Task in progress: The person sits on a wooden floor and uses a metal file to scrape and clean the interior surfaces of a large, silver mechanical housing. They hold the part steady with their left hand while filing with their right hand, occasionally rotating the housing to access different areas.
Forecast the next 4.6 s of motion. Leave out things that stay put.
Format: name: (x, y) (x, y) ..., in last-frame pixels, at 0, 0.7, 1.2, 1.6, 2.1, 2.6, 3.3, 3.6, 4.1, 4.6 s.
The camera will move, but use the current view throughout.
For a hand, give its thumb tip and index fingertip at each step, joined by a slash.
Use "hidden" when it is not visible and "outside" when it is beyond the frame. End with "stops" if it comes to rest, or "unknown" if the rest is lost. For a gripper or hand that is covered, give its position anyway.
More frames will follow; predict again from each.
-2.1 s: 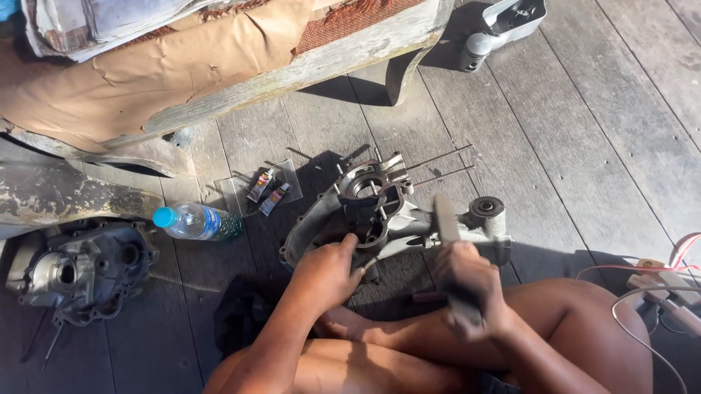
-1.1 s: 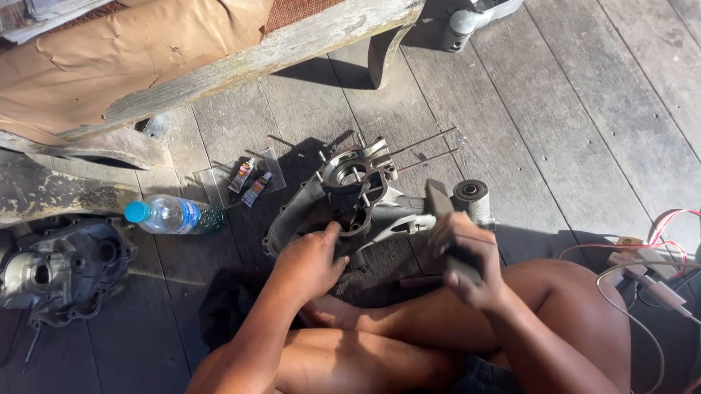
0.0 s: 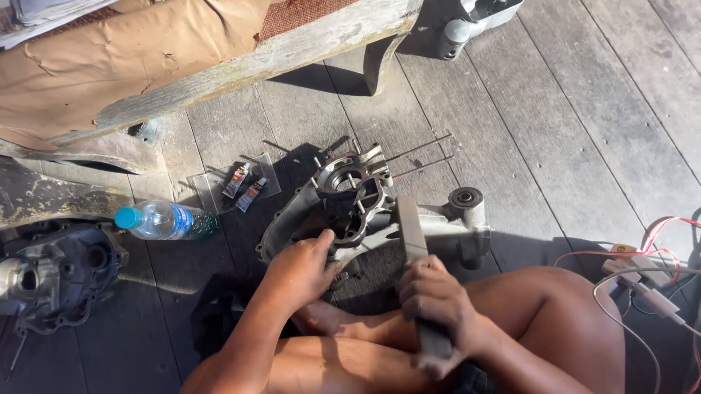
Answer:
left hand: (334, 266)/(326, 245) (325, 273)/(316, 261) (334, 268)/(319, 253) (329, 263)/(323, 253) (324, 268)/(324, 246) (327, 267)/(324, 245) (330, 261)/(321, 253) (327, 262)/(322, 254) (328, 262)/(320, 255) (328, 265)/(324, 243)
right hand: (411, 363)/(413, 325) (417, 361)/(420, 324) (426, 348)/(426, 317) (417, 303)/(420, 281) (443, 284)/(434, 268) (437, 294)/(432, 272) (437, 306)/(432, 288) (421, 282)/(427, 267) (416, 279)/(419, 268) (418, 309)/(417, 279)

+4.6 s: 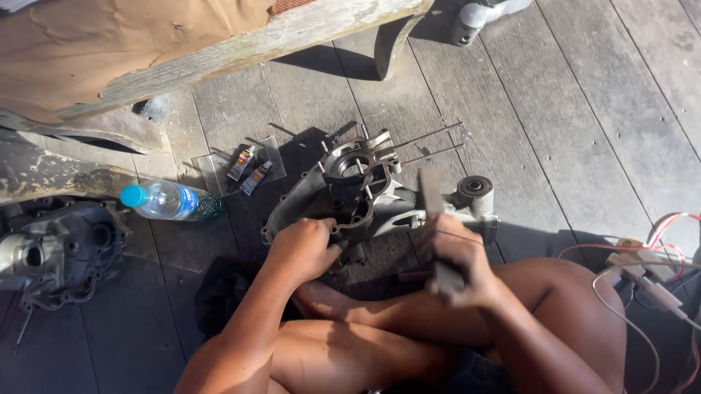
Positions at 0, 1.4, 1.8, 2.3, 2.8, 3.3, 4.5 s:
right hand: (424, 295)/(424, 266) (450, 297)/(441, 277) (434, 289)/(432, 266) (424, 321)/(420, 284) (430, 292)/(426, 271) (419, 274)/(421, 259) (436, 323)/(428, 294)

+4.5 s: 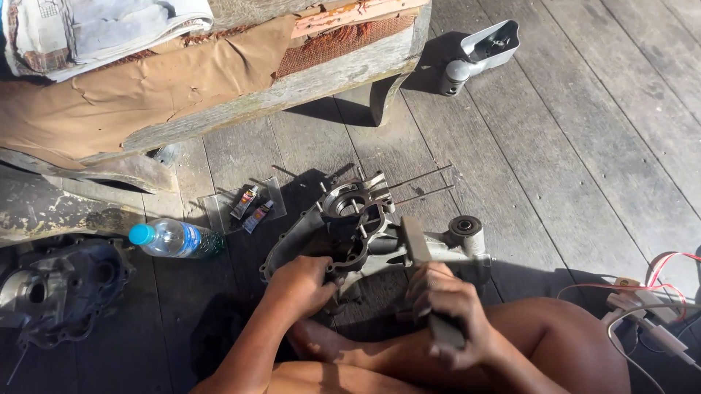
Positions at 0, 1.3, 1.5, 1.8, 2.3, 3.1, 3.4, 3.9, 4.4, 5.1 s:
right hand: (425, 352)/(419, 325) (447, 347)/(433, 323) (438, 307)/(425, 293) (434, 340)/(430, 319) (421, 320)/(421, 300) (439, 329)/(427, 311) (437, 329)/(426, 308) (406, 321)/(414, 296) (418, 310)/(421, 293) (413, 323)/(411, 300)

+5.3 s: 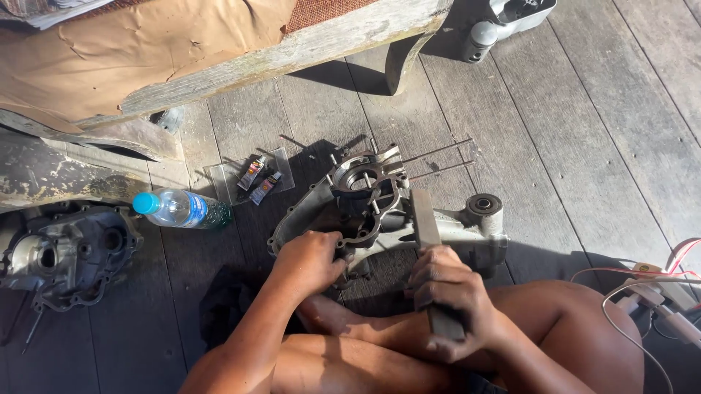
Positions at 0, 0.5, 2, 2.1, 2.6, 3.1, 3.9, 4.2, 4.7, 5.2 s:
right hand: (424, 345)/(420, 314) (452, 340)/(437, 312) (453, 324)/(444, 302) (452, 299)/(449, 287) (482, 298)/(465, 283) (477, 349)/(460, 319) (457, 356)/(452, 328) (474, 311)/(464, 296) (439, 342)/(436, 310) (457, 344)/(448, 317)

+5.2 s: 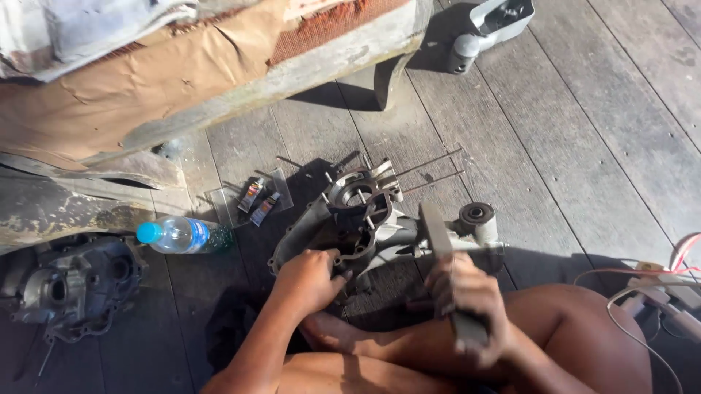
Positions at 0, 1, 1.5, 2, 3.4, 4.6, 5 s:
left hand: (343, 277)/(332, 266) (346, 276)/(327, 274) (337, 281)/(334, 267) (346, 280)/(326, 277) (343, 280)/(334, 258) (333, 265)/(326, 256) (327, 259)/(322, 242)
right hand: (450, 347)/(442, 321) (406, 384)/(411, 354) (401, 317)/(407, 291) (396, 377)/(398, 357) (495, 273)/(463, 260) (433, 351)/(419, 326) (455, 347)/(425, 311)

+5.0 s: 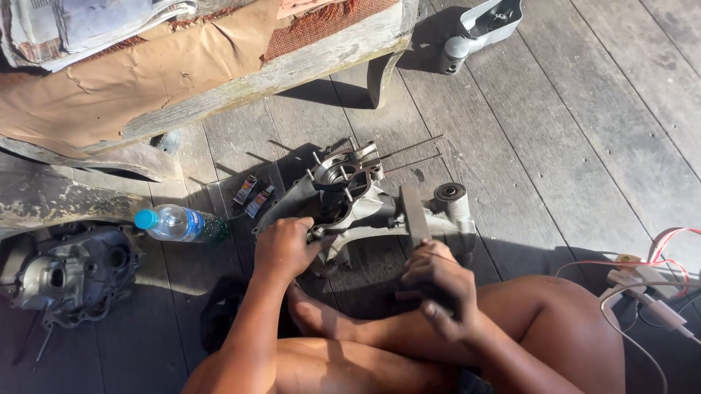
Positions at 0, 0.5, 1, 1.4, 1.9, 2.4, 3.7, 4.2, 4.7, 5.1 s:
left hand: (315, 244)/(310, 229) (313, 248)/(309, 231) (327, 245)/(307, 237) (328, 243)/(306, 240) (317, 250)/(304, 231) (326, 243)/(306, 242) (333, 239)/(312, 230) (327, 242)/(312, 222) stops
right hand: (426, 311)/(402, 284) (438, 252)/(424, 235) (449, 312)/(427, 285) (449, 325)/(427, 278) (408, 290)/(403, 236) (414, 316)/(405, 279) (362, 294)/(368, 289) (353, 343)/(357, 335) (353, 347)/(359, 339) (357, 340)/(363, 334)

